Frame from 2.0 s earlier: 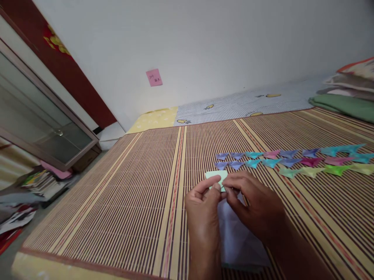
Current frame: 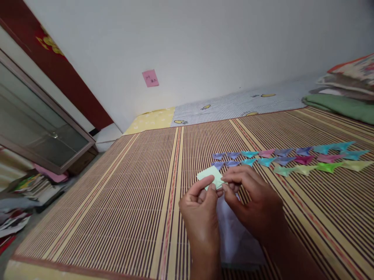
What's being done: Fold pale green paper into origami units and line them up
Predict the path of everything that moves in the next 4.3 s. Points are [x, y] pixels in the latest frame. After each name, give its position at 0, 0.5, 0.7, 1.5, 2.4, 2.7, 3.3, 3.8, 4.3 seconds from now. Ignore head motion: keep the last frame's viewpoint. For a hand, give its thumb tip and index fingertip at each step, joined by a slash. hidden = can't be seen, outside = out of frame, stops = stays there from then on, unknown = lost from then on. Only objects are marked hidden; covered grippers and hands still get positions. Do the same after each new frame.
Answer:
pale green folded paper: [210, 177] [213, 177] [213, 177] [211, 178] [213, 187] [212, 189] [212, 190] [216, 195] [220, 194]
left hand: [218, 182]/[214, 177] [218, 184]/[217, 178] [218, 183]/[216, 176] [217, 183]/[213, 175] [206, 181]/[209, 179] [210, 182]/[211, 180] [208, 183]/[211, 181] [214, 184]/[218, 185] [210, 181]/[212, 184]
right hand: [228, 182]/[224, 183] [229, 181]/[227, 186] [232, 181]/[228, 183] [227, 184]/[227, 191] [223, 192]/[212, 191] [221, 192]/[209, 191] [222, 191]/[219, 197] [226, 190]/[215, 188] [224, 186]/[223, 192]

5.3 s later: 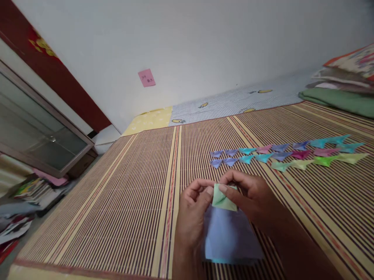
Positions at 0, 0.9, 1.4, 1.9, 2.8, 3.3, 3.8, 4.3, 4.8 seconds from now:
pale green folded paper: [223, 198] [225, 207] [227, 211] [228, 210] [223, 203] [218, 192] [217, 183] [213, 177] [214, 184]
left hand: [215, 186]/[216, 187] [220, 196]/[216, 199] [221, 198]/[217, 202] [216, 193]/[213, 197] [215, 189]/[211, 197] [205, 185]/[206, 187] [209, 189]/[214, 189] [214, 188]/[212, 181] [203, 180]/[204, 177]
right hand: [218, 185]/[223, 193] [220, 193]/[225, 200] [221, 199]/[227, 205] [221, 198]/[226, 204] [218, 191]/[223, 198] [224, 180]/[222, 180] [222, 184]/[218, 181] [223, 181]/[221, 181] [225, 182]/[218, 183]

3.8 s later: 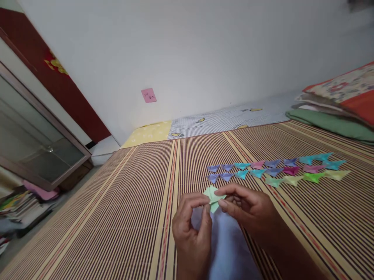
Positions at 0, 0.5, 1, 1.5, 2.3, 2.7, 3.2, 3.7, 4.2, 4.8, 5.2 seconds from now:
pale green folded paper: [213, 199] [210, 193] [211, 200] [212, 198] [215, 202] [215, 208] [225, 217] [227, 212] [228, 218] [202, 201] [203, 203]
left hand: [206, 205]/[211, 205] [211, 204]/[209, 197] [201, 196]/[202, 193] [208, 194]/[199, 191] [208, 194]/[203, 191] [211, 197]/[210, 204] [222, 204]/[225, 214] [227, 207]/[215, 192] [226, 214]/[232, 212] [199, 200]/[203, 194] [202, 201]/[206, 194]
right hand: [218, 200]/[215, 197] [220, 197]/[218, 197] [221, 198]/[215, 199] [216, 198]/[218, 202] [216, 198]/[218, 201] [215, 201]/[216, 205] [218, 197]/[220, 206] [223, 191]/[224, 200] [219, 195]/[222, 204] [215, 205]/[208, 203] [213, 204]/[204, 209]

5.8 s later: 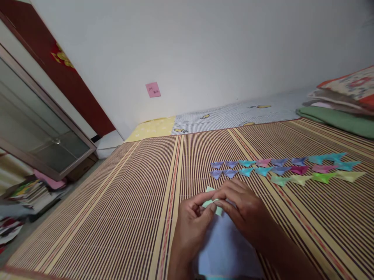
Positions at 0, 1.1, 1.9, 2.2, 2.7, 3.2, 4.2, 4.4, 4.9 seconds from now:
pale green folded paper: [212, 202] [218, 205] [219, 206] [220, 206] [225, 207] [215, 199] [215, 210] [218, 207] [213, 189]
left hand: [218, 203]/[220, 192] [215, 196]/[220, 186] [218, 199]/[209, 177] [221, 201]/[212, 176] [222, 197]/[237, 210] [215, 192]/[221, 205] [211, 195]/[211, 203] [212, 194]/[211, 203] [208, 190]/[204, 191]
right hand: [217, 196]/[217, 206] [219, 193]/[224, 202] [217, 194]/[216, 196] [217, 193]/[216, 197] [220, 191]/[221, 199] [222, 187]/[220, 197] [217, 202]/[220, 215] [217, 196]/[222, 208] [218, 190]/[214, 187]

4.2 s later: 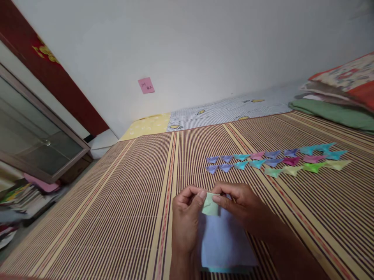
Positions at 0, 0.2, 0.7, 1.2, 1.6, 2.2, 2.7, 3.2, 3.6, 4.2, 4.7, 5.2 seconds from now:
pale green folded paper: [210, 205] [213, 202] [208, 184] [204, 189] [202, 193] [208, 198] [210, 190] [209, 196] [209, 192] stops
left hand: [206, 190]/[206, 198] [207, 189]/[206, 198] [203, 185]/[199, 186] [202, 186]/[200, 184] [199, 187]/[196, 186] [209, 193]/[209, 195] [212, 193]/[215, 195] [214, 195]/[216, 203] [214, 193]/[210, 196] [212, 191]/[208, 197] [212, 190]/[209, 197] [208, 188]/[209, 199]
right hand: [212, 196]/[215, 209] [212, 191]/[217, 202] [213, 185]/[209, 182] [213, 192]/[204, 193] [211, 194]/[199, 191] [213, 199]/[214, 201] [216, 189]/[219, 198] [212, 193]/[214, 200] [214, 188]/[216, 195] [218, 184]/[220, 192] [219, 185]/[220, 191] [221, 179]/[217, 185]

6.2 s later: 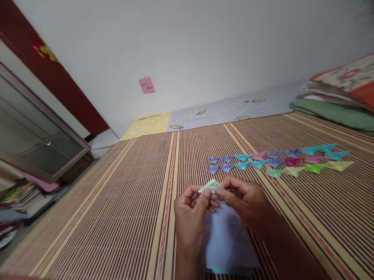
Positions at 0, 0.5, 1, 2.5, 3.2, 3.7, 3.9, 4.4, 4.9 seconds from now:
pale green folded paper: [211, 187] [210, 188] [208, 194] hidden hidden hidden hidden hidden hidden
left hand: [211, 187]/[212, 195] [210, 187]/[213, 193] [213, 196]/[210, 209] unknown
right hand: [215, 189]/[218, 198] [215, 189]/[219, 201] [220, 198]/[225, 218] unknown

